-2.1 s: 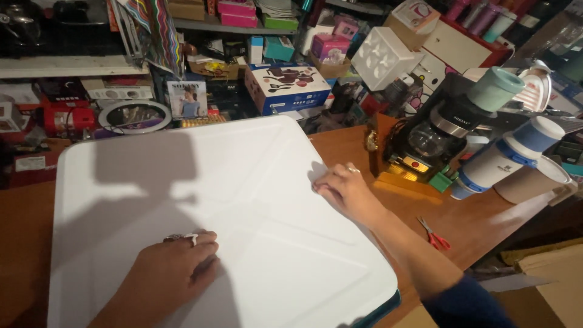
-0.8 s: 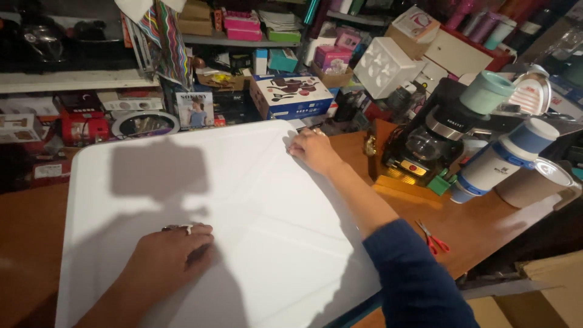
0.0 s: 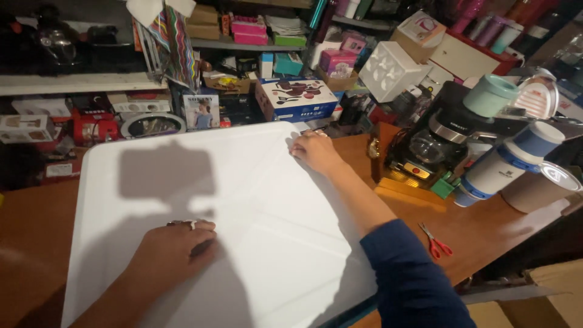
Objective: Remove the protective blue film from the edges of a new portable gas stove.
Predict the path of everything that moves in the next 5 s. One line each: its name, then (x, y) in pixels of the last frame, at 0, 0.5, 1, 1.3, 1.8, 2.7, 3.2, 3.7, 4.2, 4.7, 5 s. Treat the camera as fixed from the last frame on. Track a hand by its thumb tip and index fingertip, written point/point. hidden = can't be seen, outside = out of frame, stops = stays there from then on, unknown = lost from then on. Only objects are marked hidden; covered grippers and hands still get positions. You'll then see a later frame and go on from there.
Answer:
small pink cloth wad: (294, 150) (323, 209) (323, 212) (321, 210) (323, 212) (323, 211) (323, 212) (325, 211) (323, 202) (305, 158) (321, 184)
left hand: (211, 249)/(212, 238) (260, 191)/(245, 190) (300, 168)/(290, 161) (303, 171)/(289, 162) (303, 170)/(288, 162) (292, 154)/(286, 150) (306, 164)/(289, 154) (311, 163)/(297, 154) (304, 175)/(294, 173) (313, 287)/(323, 244) (315, 289)/(327, 242)
right hand: (293, 154)/(294, 151) (322, 214)/(324, 210) (324, 213)/(323, 212) (322, 214)/(325, 212) (323, 214)/(327, 213) (324, 213)/(325, 212) (325, 214)/(326, 213) (325, 212)/(327, 210) (323, 206)/(324, 201) (303, 161)/(303, 162) (321, 192)/(319, 185)

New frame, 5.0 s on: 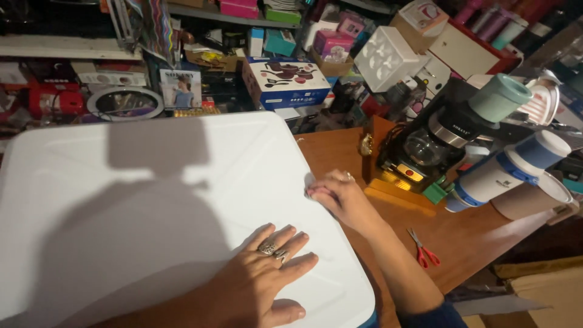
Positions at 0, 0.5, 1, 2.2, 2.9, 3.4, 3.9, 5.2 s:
small pink cloth wad: (311, 191) (299, 182) (292, 185) (274, 191) (278, 198) (274, 139) (302, 180) (305, 177)
right hand: (311, 201)/(308, 191) (296, 189)/(297, 184) (291, 190)/(290, 187) (272, 197)/(273, 196) (277, 203)/(279, 205) (272, 142)/(272, 138) (299, 187)/(300, 184) (304, 182)/(305, 178)

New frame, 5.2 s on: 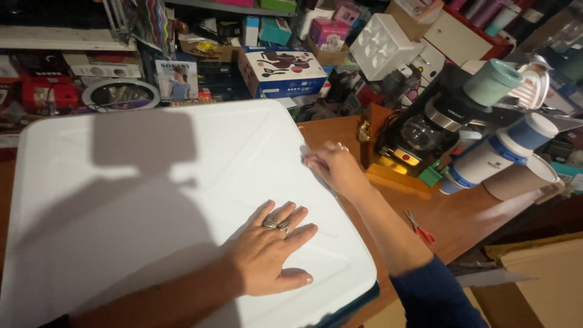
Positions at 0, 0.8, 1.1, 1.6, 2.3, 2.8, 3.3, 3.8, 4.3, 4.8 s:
small pink cloth wad: (307, 159) (341, 251) (355, 239) (353, 252) (365, 262) (336, 197) (291, 131) (281, 112) (323, 182) (365, 268)
left hand: (309, 279)/(311, 230) (309, 279)/(303, 214) (306, 278)/(303, 215) (308, 284)/(301, 218) (307, 281)/(304, 222) (304, 283)/(304, 218) (309, 279)/(305, 215) (308, 280)/(305, 215) (310, 277)/(304, 213) (302, 246)/(302, 204)
right hand: (306, 164)/(307, 161) (339, 259)/(339, 251) (354, 249)/(352, 239) (353, 257)/(351, 248) (368, 270)/(365, 257) (336, 202)/(333, 195) (290, 134)/(292, 131) (280, 113)/(278, 112) (323, 189)/(320, 180) (368, 275)/(361, 262)

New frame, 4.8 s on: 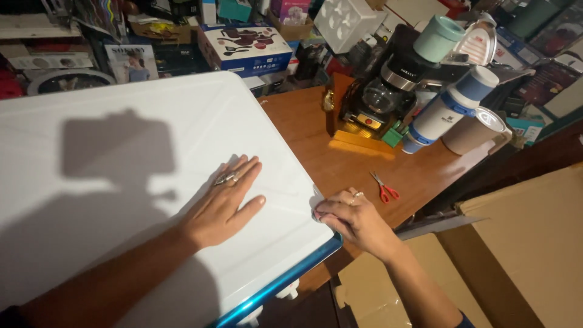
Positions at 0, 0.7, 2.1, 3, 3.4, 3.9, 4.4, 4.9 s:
small pink cloth wad: (318, 215) (313, 218) (267, 199) (268, 194) (267, 141) (228, 81) (294, 155) (292, 158)
left hand: (262, 204)/(260, 167) (256, 195)/(259, 166) (258, 118)/(245, 116) (247, 119)/(245, 127) (254, 248)/(255, 196) (257, 242)/(253, 198) (254, 255)/(251, 201) (247, 253)/(256, 200)
right hand: (320, 220)/(315, 211) (314, 224)/(310, 217) (270, 202)/(267, 195) (272, 199)/(269, 193) (266, 145)/(264, 145) (225, 83)/(227, 78) (295, 158)/(291, 156) (294, 163)/(290, 158)

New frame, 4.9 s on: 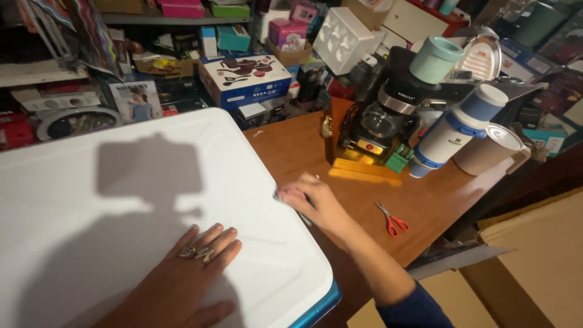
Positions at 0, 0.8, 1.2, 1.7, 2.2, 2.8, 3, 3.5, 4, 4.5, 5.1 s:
small pink cloth wad: (280, 195) (310, 246) (309, 270) (306, 247) (322, 275) (312, 282) (307, 291) (312, 289) (312, 289) (310, 289) (312, 285)
left hand: (230, 308)/(238, 246) (232, 307)/(235, 247) (258, 205)/(251, 209) (234, 248)/(232, 223) (210, 269)/(215, 246) (331, 282)/(331, 303) unknown
right hand: (282, 202)/(277, 195) (314, 254)/(306, 245) (311, 280)/(307, 270) (306, 257)/(303, 246) (323, 286)/(318, 275) (290, 259)/(299, 261) (308, 282)/(307, 291) (310, 298)/(308, 293) (313, 300)/(308, 294) (305, 299)/(307, 293) (317, 303)/(308, 290)

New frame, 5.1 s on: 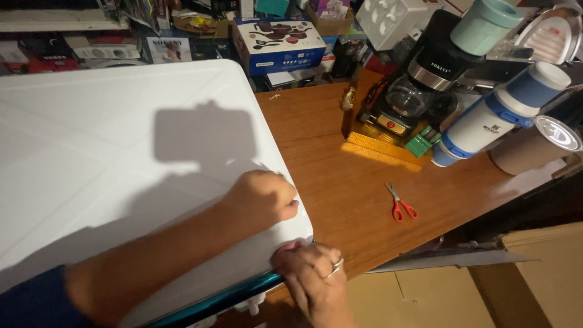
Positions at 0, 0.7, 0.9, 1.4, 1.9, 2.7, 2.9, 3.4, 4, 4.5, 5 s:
small pink cloth wad: (286, 251) (282, 209) (290, 239) (259, 233) (232, 222) (245, 188) (254, 230) (127, 271) (225, 241) (43, 295) outside
left hand: (294, 199)/(277, 204) (147, 233)/(118, 245) (42, 266)/(61, 246) (9, 302)/(13, 256) (20, 304)/(22, 258) (23, 301)/(22, 251) (20, 311)/(16, 249) (27, 300)/(27, 236) outside/(11, 202) (36, 180)/(43, 152) (35, 172)/(11, 143)
right hand: (287, 271)/(281, 256) (280, 221)/(276, 208) (291, 251)/(289, 231) (261, 247)/(255, 234) (232, 236)/(229, 224) (245, 198)/(242, 194) (259, 243)/(252, 234) (130, 283)/(124, 276) (231, 254)/(225, 247) (47, 307)/(37, 300) outside

